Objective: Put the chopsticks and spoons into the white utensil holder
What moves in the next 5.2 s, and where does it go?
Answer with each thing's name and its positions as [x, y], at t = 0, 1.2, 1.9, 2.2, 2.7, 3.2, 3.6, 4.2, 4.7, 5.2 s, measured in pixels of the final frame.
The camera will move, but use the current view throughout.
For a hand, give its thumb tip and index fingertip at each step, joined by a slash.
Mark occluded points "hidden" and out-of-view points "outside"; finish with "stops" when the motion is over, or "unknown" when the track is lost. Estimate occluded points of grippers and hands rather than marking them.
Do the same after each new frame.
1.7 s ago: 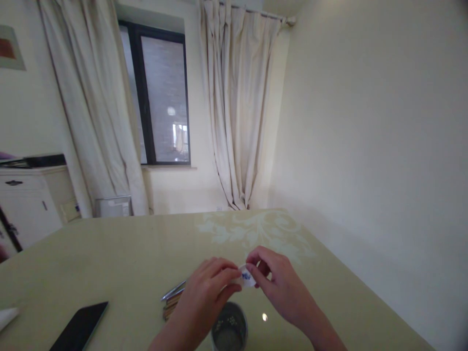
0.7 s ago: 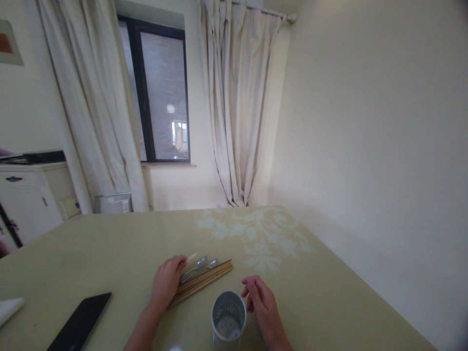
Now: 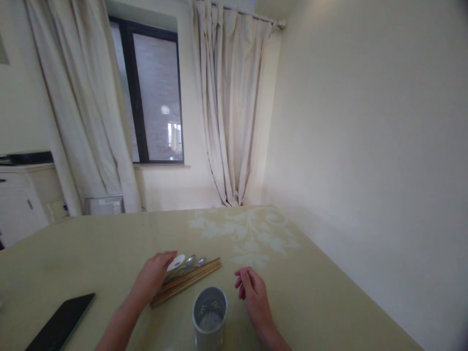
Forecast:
white utensil holder: [210, 318] [200, 287] [197, 282] [197, 282] [199, 284] [228, 350] outside outside stops
wooden chopstick: hidden hidden hidden hidden hidden hidden hidden [200, 279] [219, 295] [254, 284]
left hand: [171, 259]/[179, 257] [204, 292]/[196, 273] [202, 289]/[188, 269] [201, 288]/[190, 269] [202, 292]/[193, 274] outside/[227, 312] outside/[226, 315] [177, 294]/[184, 285] [201, 299]/[204, 302] [173, 291]/[182, 280]
right hand: [242, 268]/[235, 277] [238, 270]/[229, 280] [245, 264]/[250, 283] [246, 263]/[254, 284] [251, 260]/[257, 279] [247, 259]/[254, 280] [238, 264]/[241, 286] [223, 290]/[224, 322] [218, 286]/[219, 297] [262, 260]/[254, 266]

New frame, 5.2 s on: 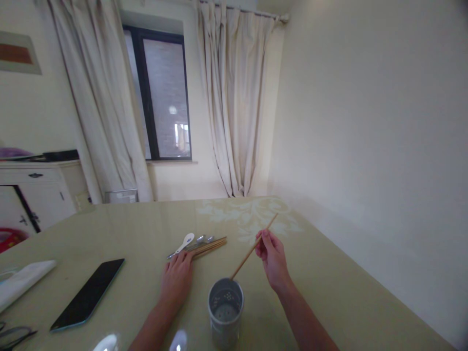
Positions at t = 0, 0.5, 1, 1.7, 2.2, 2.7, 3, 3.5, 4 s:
wooden chopstick: [254, 247] [233, 275] stops
wooden chopstick: hidden [206, 252] [244, 245] [237, 273] stops
wooden chopstick: hidden hidden hidden [212, 250] [240, 248] [251, 264] [239, 274] stops
wooden chopstick: hidden hidden hidden hidden hidden hidden [206, 254] [216, 260] [239, 247]
left hand: [186, 261]/[193, 253] [193, 261]/[196, 263] [208, 259]/[213, 259] [200, 259]/[203, 261] [212, 259]/[217, 254] [190, 260]/[194, 258] [190, 262]/[194, 262] [198, 266]/[200, 269] [212, 259]/[214, 261]
right hand: [262, 230]/[256, 238] [238, 244]/[231, 264] [251, 234]/[249, 243] [254, 243]/[239, 259] [248, 238]/[246, 246] [259, 238]/[256, 249] [252, 241]/[250, 255] [235, 244]/[234, 260] [246, 237]/[244, 245]

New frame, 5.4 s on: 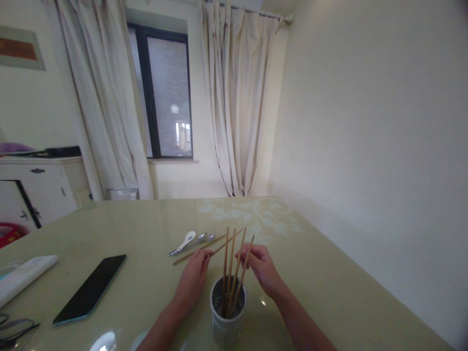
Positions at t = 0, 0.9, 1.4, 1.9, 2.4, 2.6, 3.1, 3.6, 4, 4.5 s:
white utensil holder: [228, 309] [228, 309] [228, 309] [228, 309] [228, 309] [228, 309] [228, 309] [228, 309] [228, 309] [231, 297]
thin round metal spoon: [203, 241] [203, 241] [203, 241] [203, 241] [203, 241] [201, 242] [206, 250] [234, 252] [259, 245] [265, 246]
wooden chopstick: [222, 247] [275, 236] [246, 272] [241, 271] [241, 271] [241, 271] [241, 271] hidden hidden hidden
wooden chopstick: [199, 249] [204, 247] [211, 253] [236, 252] [277, 240] [269, 249] [243, 268] [249, 273] [249, 273] hidden
left hand: [209, 256]/[214, 256] [191, 257]/[196, 250] [193, 260]/[196, 263] [221, 262]/[223, 269] [192, 259]/[194, 248] [192, 259]/[193, 249] [195, 257]/[197, 263] [225, 262]/[227, 268] [206, 254]/[220, 254] unknown
right hand: [241, 249]/[237, 261] [282, 227]/[275, 233] [248, 246]/[249, 256] [235, 246]/[234, 253] [283, 227]/[278, 234] [276, 231]/[270, 241] [243, 250]/[244, 261] [233, 248]/[234, 257] [269, 231]/[268, 241] [276, 230]/[275, 233]

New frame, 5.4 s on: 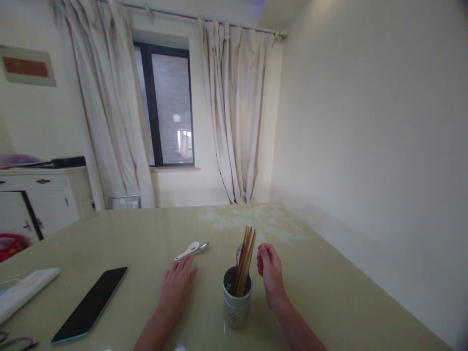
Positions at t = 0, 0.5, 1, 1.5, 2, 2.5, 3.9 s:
white ceramic spoon: [190, 249] [190, 249] [190, 249] [189, 250] [190, 251] [211, 259] [237, 281]
oval metal spoon: [197, 251] [197, 254] [228, 270] [285, 254] [248, 268] [246, 263] hidden
bunch of wooden chopsticks: [244, 261] [244, 261] [244, 261] [244, 261] [244, 261] [244, 261] [246, 248]
left hand: [191, 268]/[195, 257] [186, 268]/[184, 267] [218, 273]/[216, 281] [192, 261]/[194, 256] [198, 269]/[202, 259] [195, 271]/[203, 261] [247, 308]/[241, 269]
right hand: [259, 245]/[259, 254] [252, 250]/[251, 262] [241, 258]/[241, 261] [294, 234]/[290, 238] [253, 251]/[253, 249] [251, 255]/[250, 257] [244, 274]/[237, 267]

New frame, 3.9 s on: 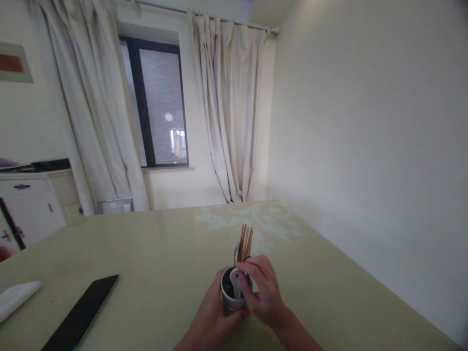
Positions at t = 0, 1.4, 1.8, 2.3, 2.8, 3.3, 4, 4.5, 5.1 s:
white utensil holder: [235, 292] [286, 244] [288, 247] [288, 247] [288, 247] [288, 247] [288, 247] [275, 245] [219, 302]
white ceramic spoon: [235, 282] [284, 234] [285, 233] [285, 233] [285, 233] [285, 233] [285, 233] [271, 235] [215, 295]
bunch of wooden chopsticks: [244, 247] [293, 220] [291, 219] [291, 219] [291, 219] [291, 219] [291, 219] [279, 220] [213, 261]
left hand: [247, 308]/[240, 268] [223, 288]/[224, 270] [232, 304]/[242, 285] [232, 306]/[245, 288] [229, 305]/[245, 287] [230, 307]/[246, 295] [211, 279]/[210, 293] [214, 280]/[205, 300] [200, 264]/[207, 257]
right hand: [243, 274]/[236, 267] [277, 234]/[301, 229] [217, 293]/[214, 269] [214, 293]/[213, 288] [214, 296]/[214, 288] [214, 298]/[218, 290] [271, 240]/[288, 230] [267, 241]/[280, 231] [214, 335]/[216, 269]

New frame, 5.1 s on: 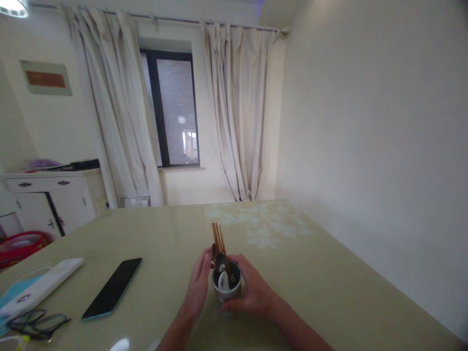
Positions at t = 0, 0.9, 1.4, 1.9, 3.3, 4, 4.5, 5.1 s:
white utensil holder: [227, 287] [225, 290] [227, 291] [227, 286] [229, 283] [231, 292] [235, 296] [235, 297]
white ceramic spoon: [223, 281] [221, 284] hidden hidden hidden [226, 285] [238, 282] [239, 282]
thin round metal spoon: hidden hidden [222, 248] [223, 250] [227, 248] [244, 251] [268, 241] [241, 248]
oval metal spoon: [220, 263] [213, 262] [212, 279] [212, 273] [217, 269] [224, 266] [232, 266] [233, 266]
bunch of wooden chopsticks: [222, 251] [217, 250] [211, 231] hidden [206, 256] [200, 265] stops
left hand: [210, 252]/[217, 248] [217, 235]/[220, 235] [191, 198]/[197, 212] unknown
right hand: [222, 314]/[224, 259] [220, 318]/[220, 269] [221, 317]/[221, 264] [221, 313]/[223, 259] [224, 311]/[226, 258] [245, 285]/[236, 246] [282, 240]/[286, 223] [252, 250]/[247, 234]

